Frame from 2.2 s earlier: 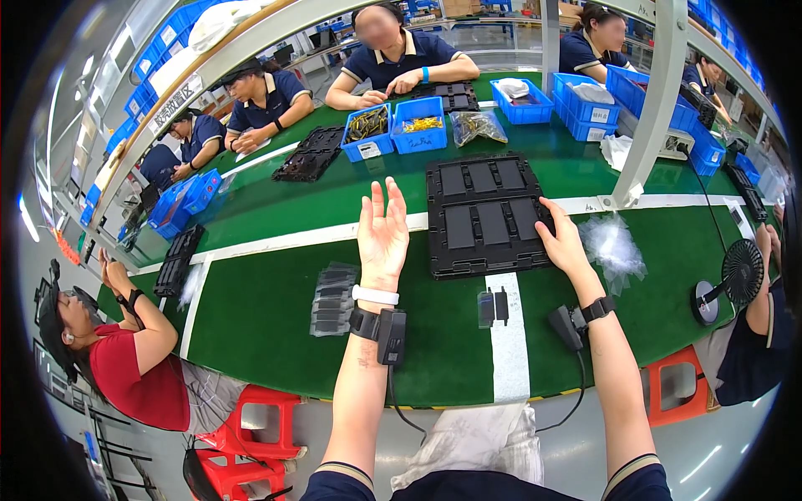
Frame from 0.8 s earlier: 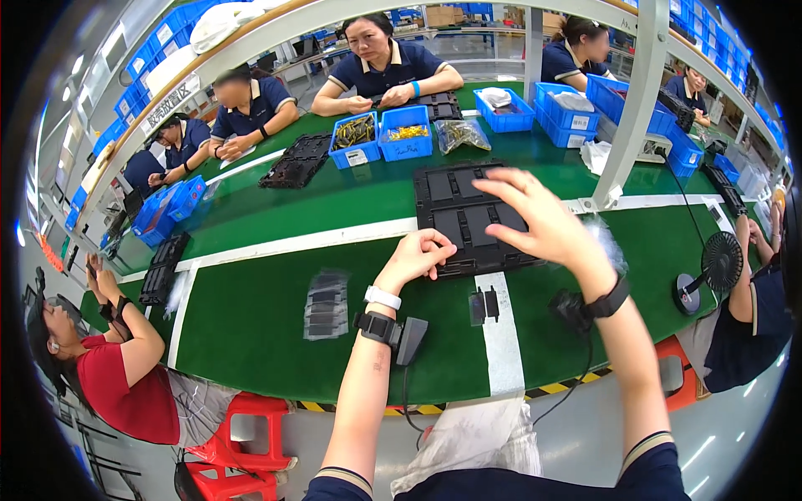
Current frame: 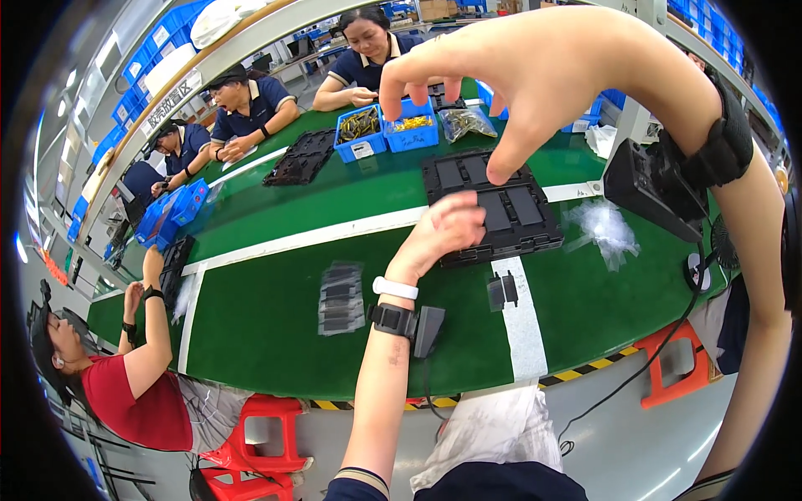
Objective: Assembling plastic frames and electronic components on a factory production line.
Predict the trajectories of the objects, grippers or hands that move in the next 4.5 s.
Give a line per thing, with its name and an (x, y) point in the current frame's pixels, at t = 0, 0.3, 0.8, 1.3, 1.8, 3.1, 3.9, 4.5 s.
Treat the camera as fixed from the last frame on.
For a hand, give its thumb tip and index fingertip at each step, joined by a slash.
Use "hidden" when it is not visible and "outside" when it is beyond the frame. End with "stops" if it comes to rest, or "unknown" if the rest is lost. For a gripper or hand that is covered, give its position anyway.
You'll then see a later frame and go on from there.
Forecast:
left hand: (457, 225)/(466, 204) (432, 198)/(434, 185) (502, 231)/(470, 238) (490, 235)/(477, 227) (496, 239)/(481, 226) unknown
right hand: (533, 204)/(415, 119) (466, 190)/(393, 132) (464, 201)/(397, 176) (448, 215)/(398, 191) (475, 213)/(416, 182) (515, 229)/(516, 198) stops

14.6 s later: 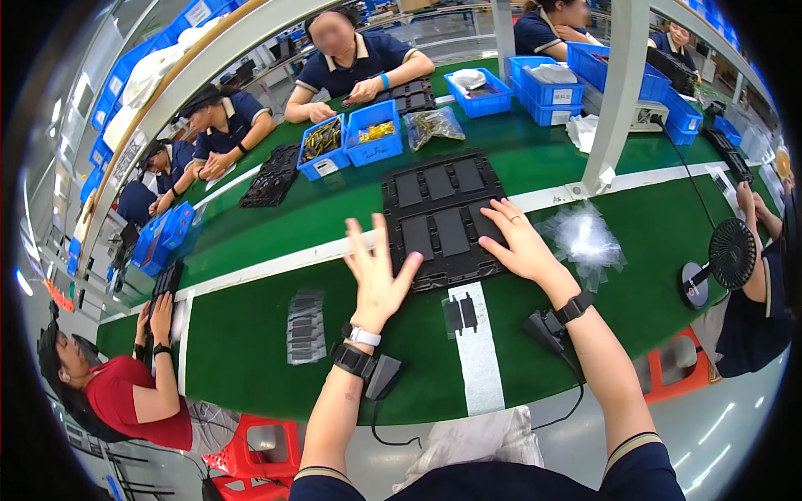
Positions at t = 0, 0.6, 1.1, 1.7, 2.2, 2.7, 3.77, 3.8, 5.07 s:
left hand: (417, 257)/(375, 216) (432, 272)/(419, 239) unknown

